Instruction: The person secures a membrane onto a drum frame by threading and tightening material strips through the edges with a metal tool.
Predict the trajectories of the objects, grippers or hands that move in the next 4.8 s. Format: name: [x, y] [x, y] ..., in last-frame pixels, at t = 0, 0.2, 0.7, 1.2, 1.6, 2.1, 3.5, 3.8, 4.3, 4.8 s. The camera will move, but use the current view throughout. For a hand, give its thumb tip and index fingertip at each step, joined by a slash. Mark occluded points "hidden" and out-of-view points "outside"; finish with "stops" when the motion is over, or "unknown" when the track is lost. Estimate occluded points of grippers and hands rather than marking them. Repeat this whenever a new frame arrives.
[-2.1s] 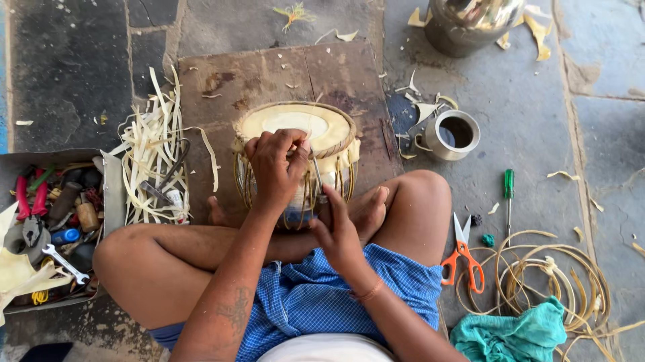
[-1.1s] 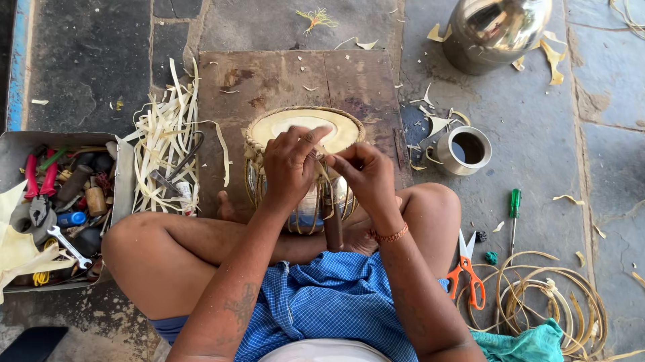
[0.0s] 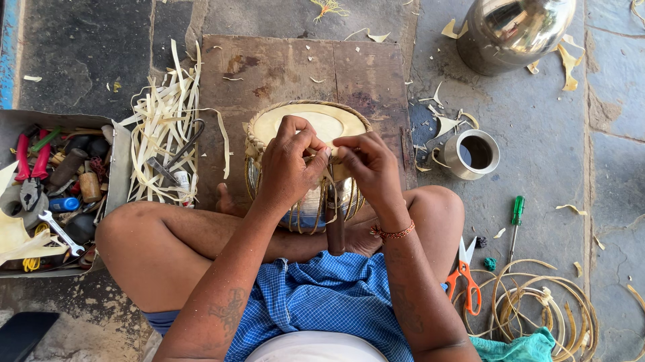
metal drum with hide head: [308, 157] [309, 160] [309, 159] [314, 154] [312, 154] [315, 155] [313, 167] [324, 128] [324, 133] [289, 118]
wooden-handled awl: [335, 220] [335, 220] [335, 220] [339, 222] [390, 216] [362, 186] [396, 228] [451, 234] [488, 159] [447, 153]
thin hide lacing strip: [330, 164] [329, 163] [329, 171] [325, 204] [318, 170] [328, 168] hidden hidden [310, 220] [310, 220]
left hand: [329, 151]/[317, 151] [332, 155]/[318, 141] [330, 157]/[320, 149] [332, 162]/[327, 152] [319, 153]/[312, 146] [327, 162]/[320, 148] [315, 138]/[311, 129] [320, 164]/[318, 156] [307, 206]/[310, 193] [300, 195]/[302, 177]
right hand: [338, 152]/[339, 146] [337, 152]/[344, 151] [346, 161]/[353, 157] [337, 227]/[340, 199] [370, 221]/[384, 216] [346, 186]/[363, 187] [380, 230]/[377, 212] [447, 250]/[443, 250] [484, 165]/[502, 153] [464, 145]/[472, 137]

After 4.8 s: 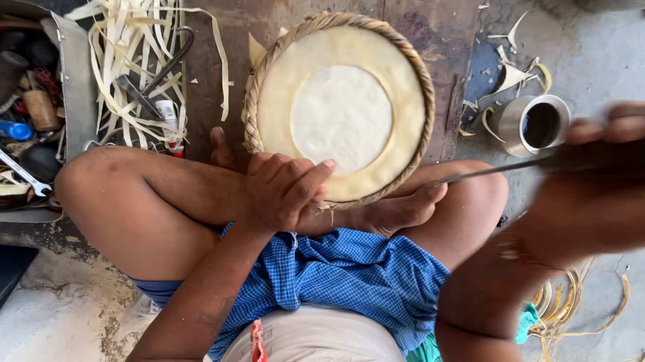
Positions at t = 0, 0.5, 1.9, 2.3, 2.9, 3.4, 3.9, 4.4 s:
metal drum with hide head: [339, 113] [288, 66] [319, 105] [342, 131] [343, 100] [355, 113] stops
wooden-handled awl: [564, 161] [378, 112] [354, 144] [361, 156] [368, 164] stops
thin hide lacing strip: [329, 211] [329, 211] [329, 211] [340, 205] [354, 199] [340, 188] [341, 190] [349, 182]
left hand: [326, 187]/[331, 160] [325, 168]/[331, 139] [309, 148]/[312, 132] [348, 168]/[340, 149] [348, 172]/[340, 163] [338, 168]/[339, 171] [351, 174]/[353, 166] [353, 163]/[354, 161]
right hand: [594, 149]/[611, 137] [487, 114]/[442, 86] [398, 65]/[371, 69] [400, 69]/[375, 63] [399, 152]/[395, 140] [354, 188]/[354, 189] [355, 195]/[357, 187] [367, 181]/[369, 173]

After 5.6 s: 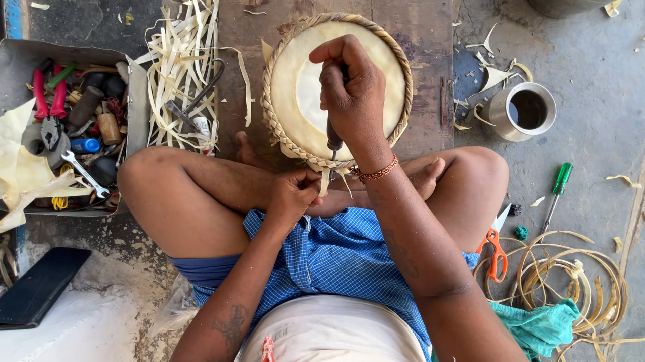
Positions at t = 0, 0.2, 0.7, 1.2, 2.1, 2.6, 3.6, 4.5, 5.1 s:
metal drum with hide head: [336, 93] [336, 93] [341, 93] [346, 91] [343, 85] [359, 86] [345, 96] [330, 99] [326, 92]
wooden-handled awl: [335, 126] [332, 120] [330, 119] [342, 183] [359, 274] [359, 274] hidden [550, 130] [396, 84]
thin hide lacing strip: [324, 182] [326, 179] [354, 174] [354, 174] [350, 163] [378, 133] [337, 184] stops
left hand: [323, 179]/[325, 181] [330, 181]/[332, 181] [342, 162]/[342, 133] [353, 144]/[350, 140] [349, 141]/[353, 120] [384, 120]/[381, 94] [349, 166]/[342, 144] [335, 156]/[329, 157] [337, 157]/[335, 153]
right hand: [337, 67]/[320, 60] [333, 63]/[316, 57] [378, 65]/[392, 42] [358, 99]/[380, 61] [390, 108]/[391, 115] [397, 95]/[386, 91] [404, 213]/[404, 186] [552, 127]/[561, 122] [452, 67]/[441, 68]

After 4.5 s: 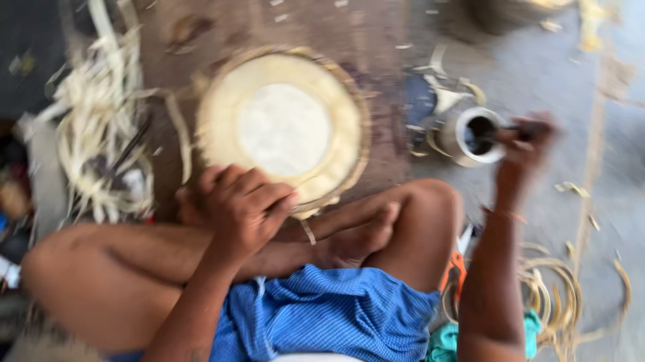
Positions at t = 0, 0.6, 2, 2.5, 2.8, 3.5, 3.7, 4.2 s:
wooden-handled awl: [509, 135] [354, 131] [297, 151] [297, 151] [297, 151] [297, 151] [286, 145] [290, 134]
thin hide lacing strip: [307, 230] [307, 230] [307, 230] [296, 222] [294, 231] [280, 218] [279, 221] [277, 216]
left hand: [296, 192]/[289, 193] [299, 193]/[296, 189] [274, 167]/[275, 156] [283, 172]/[282, 164] [296, 222]/[282, 225] [287, 218]/[274, 217] [282, 218]/[269, 212] [278, 216]/[268, 209]
right hand: [510, 126]/[518, 122] [414, 109]/[402, 105] [300, 219]/[308, 212] [300, 238]/[292, 235] [294, 244]/[289, 237] [300, 184]/[327, 147] [252, 110]/[255, 87] [260, 97]/[260, 80]

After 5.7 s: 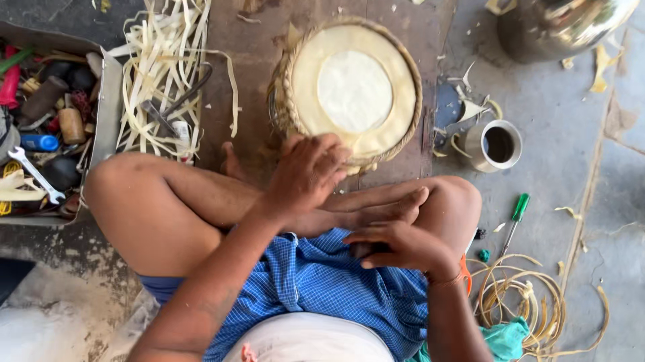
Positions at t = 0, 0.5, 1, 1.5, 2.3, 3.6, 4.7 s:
wooden-handled awl: [371, 248] [366, 259] [366, 259] [366, 259] [368, 264] [435, 167] [421, 225]
thin hide lacing strip: [351, 161] [350, 159] [378, 155] [360, 133] [365, 149] stops
left hand: [344, 173]/[345, 151] [346, 173]/[338, 160] [349, 170]/[342, 161] [349, 166]/[342, 159] [353, 174]/[358, 163] [353, 177]/[357, 164] [351, 183]/[352, 173]
right hand: [362, 268]/[348, 240] [346, 167]/[349, 151] [345, 172]/[364, 160] [348, 166]/[356, 147] [354, 274]/[346, 259] [414, 160]/[452, 113] [415, 239]/[408, 193]

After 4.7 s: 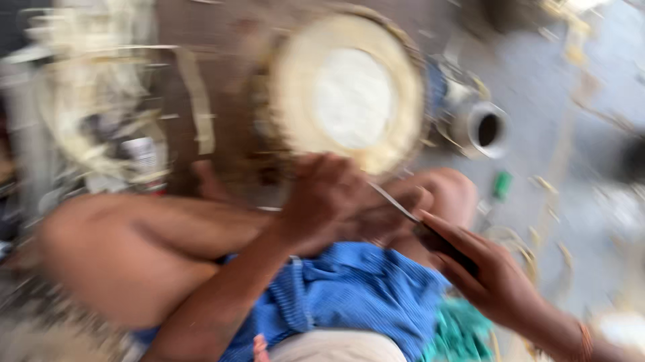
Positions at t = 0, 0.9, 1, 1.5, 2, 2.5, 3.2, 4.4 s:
metal drum with hide head: [343, 96] [349, 105] [352, 109] [358, 134] [351, 136] [360, 137] [349, 139] [352, 135]
wooden-handled awl: [438, 241] [401, 237] [396, 238] [379, 255] [373, 262] [373, 266] [368, 250] [351, 244]
thin hide lacing strip: [375, 165] [375, 165] [375, 165] [375, 165] [368, 185] [372, 204] [366, 204] hidden
left hand: [357, 197]/[358, 187] [370, 184]/[377, 170] [362, 185]/[366, 170] [366, 201]/[374, 188] [370, 181]/[370, 174] [367, 201]/[384, 192] [363, 202]/[358, 197] [361, 198]/[356, 193]
right hand: [437, 261]/[427, 214] [396, 220]/[407, 186] [394, 228]/[402, 194] [382, 262]/[370, 226] [375, 265]/[367, 234] [370, 207]/[366, 206] [366, 264]/[375, 229] [345, 252]/[342, 233]

